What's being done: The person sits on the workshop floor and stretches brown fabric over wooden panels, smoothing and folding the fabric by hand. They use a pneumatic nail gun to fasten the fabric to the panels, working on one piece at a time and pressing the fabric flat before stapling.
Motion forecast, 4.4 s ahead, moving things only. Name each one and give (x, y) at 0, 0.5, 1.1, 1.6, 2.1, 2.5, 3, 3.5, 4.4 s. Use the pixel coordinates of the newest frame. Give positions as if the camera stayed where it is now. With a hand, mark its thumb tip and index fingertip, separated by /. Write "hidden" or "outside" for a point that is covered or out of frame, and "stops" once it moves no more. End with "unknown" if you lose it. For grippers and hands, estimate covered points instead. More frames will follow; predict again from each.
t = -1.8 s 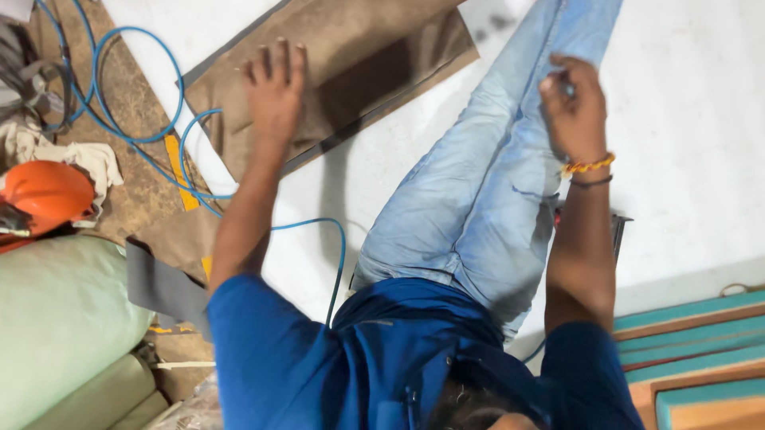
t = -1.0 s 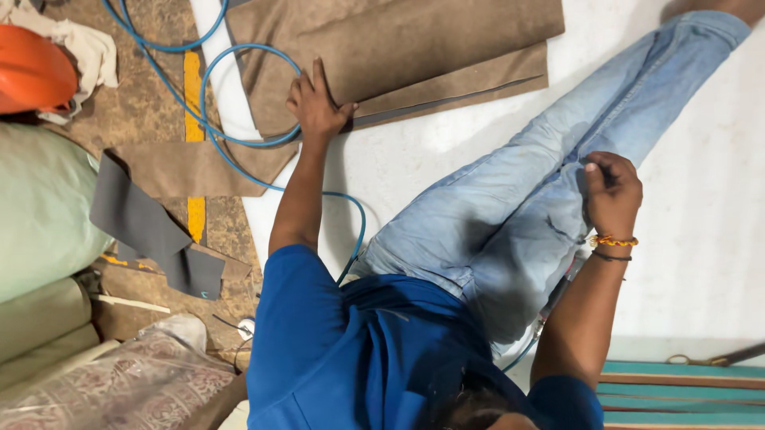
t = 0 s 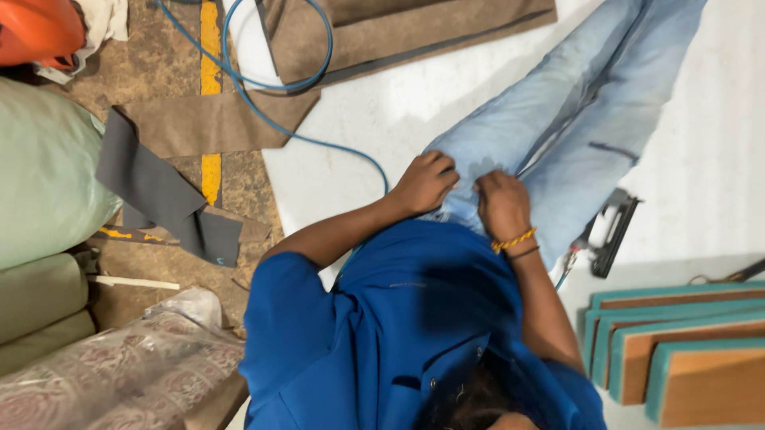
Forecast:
brown fabric-covered panel: (418, 4) (418, 4) (418, 4) (418, 4) outside outside outside stops
left hand: (456, 187)/(454, 180) (421, 239)/(417, 232) (389, 49)/(374, 7) (327, 0)/outside outside outside outside outside outside
right hand: (479, 187)/(480, 187) (441, 255)/(443, 247) (633, 178)/(637, 163) (565, 55)/(570, 49) outside outside (514, 4)/outside outside outside

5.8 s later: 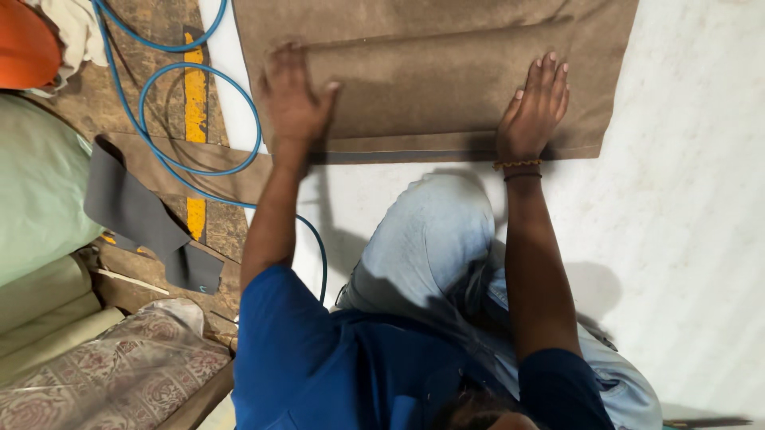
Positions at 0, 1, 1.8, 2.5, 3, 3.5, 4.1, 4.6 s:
left hand: (335, 85)/(298, 47) (535, 135)/(549, 47) (336, 83)/(273, 43) (386, 111)/(373, 69) (352, 111)/(321, 61) (353, 109)/(320, 59) (425, 64)/(435, 8) outside
right hand: (522, 91)/(539, 58) (597, 67)/(558, 44) (514, 86)/(541, 42) (492, 77)/(516, 41) (396, 134)/(380, 87) (431, 52)/(435, 17) (453, 112)/(460, 77) (458, 120)/(461, 77)

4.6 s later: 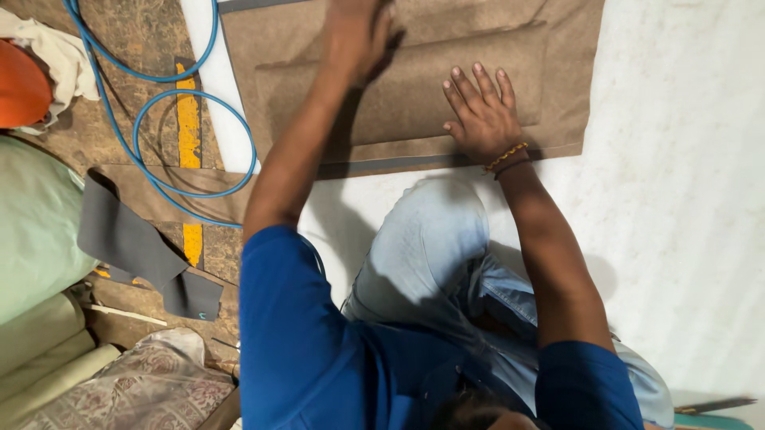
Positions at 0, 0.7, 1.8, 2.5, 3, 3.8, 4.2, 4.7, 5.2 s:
brown fabric-covered panel: (403, 93) (403, 93) (403, 93) (414, 76) (452, 69) (477, 56) (484, 56) (429, 84) (425, 116)
left hand: (398, 14)/outside (394, 153)/(366, 98) (432, 15)/outside (187, 70)/(239, 79) (465, 97)/(452, 80) (454, 70)/(451, 65) (473, 71)/(466, 75) (180, 96)/(215, 56) (296, 132)/(287, 137)
right hand: (447, 126)/(447, 85) (420, 128)/(398, 103) (442, 112)/(442, 75) (614, 55)/(589, 67) (519, 141)/(527, 117) (527, 158)/(551, 157) (617, 136)/(656, 123) (577, 144)/(620, 93) (557, 110)/(571, 86)

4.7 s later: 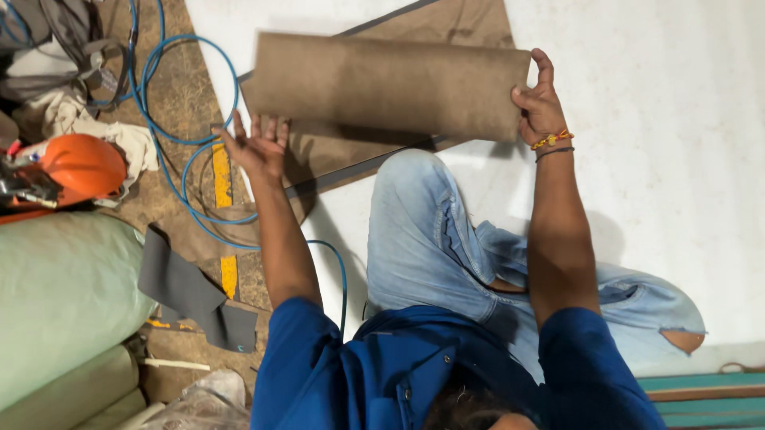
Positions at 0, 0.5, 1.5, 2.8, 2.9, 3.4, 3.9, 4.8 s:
brown fabric-covered panel: (392, 87) (400, 120) (400, 131) (400, 131) (400, 131) (400, 131) (400, 131) (393, 123)
left hand: (214, 122)/(238, 101) (301, 150)/(296, 160) (400, 146)/(383, 108) (391, 252)/(386, 232) (390, 254)/(384, 235) (406, 250)/(400, 235) (418, 220)/(418, 203) (293, 117)/(293, 131)
right hand: (509, 88)/(529, 47) (495, 80)/(498, 59) (469, 48)/(477, 51) unknown

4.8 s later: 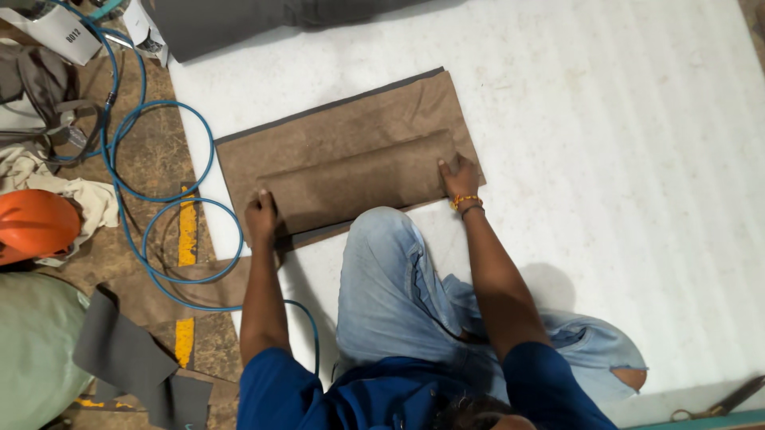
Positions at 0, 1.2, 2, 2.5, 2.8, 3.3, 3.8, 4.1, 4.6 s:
brown fabric-covered panel: (361, 185) (569, 160) stops
brown fabric sheet with grey edge: (347, 149) (350, 156) (385, 161) (454, 173) (463, 177) (469, 172) (461, 176) (466, 178) (481, 201)
left hand: (266, 178)/(265, 191) (447, 85)/(442, 68) (436, 144)/(440, 141) (542, 114)/(534, 105) (555, 108)/(547, 104) (578, 143)/(585, 117) (534, 132)/(509, 100) (504, 184)/(493, 149) (522, 231)/(536, 203)
right hand: (432, 151)/(456, 145) (471, 160)/(484, 157) (480, 178)/(514, 155) (586, 167)/(590, 175) (595, 166)/(598, 166) (581, 172)/(608, 153) (618, 222)/(632, 217) (592, 250)/(603, 246) (581, 236)/(613, 221)

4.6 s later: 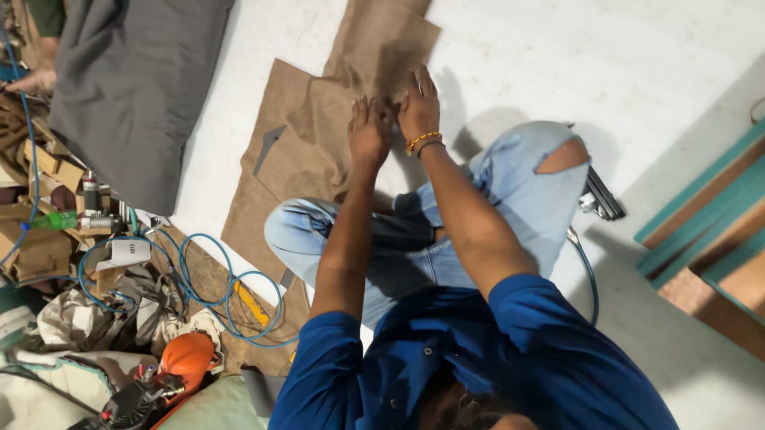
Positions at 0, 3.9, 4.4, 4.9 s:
left hand: (391, 114)/(378, 84) outside (222, 313)/(260, 254) (217, 398)/(240, 333)
right hand: (403, 77)/(405, 40) (383, 82)/(401, 40) (387, 76)/(399, 25) (402, 104)/(408, 54)

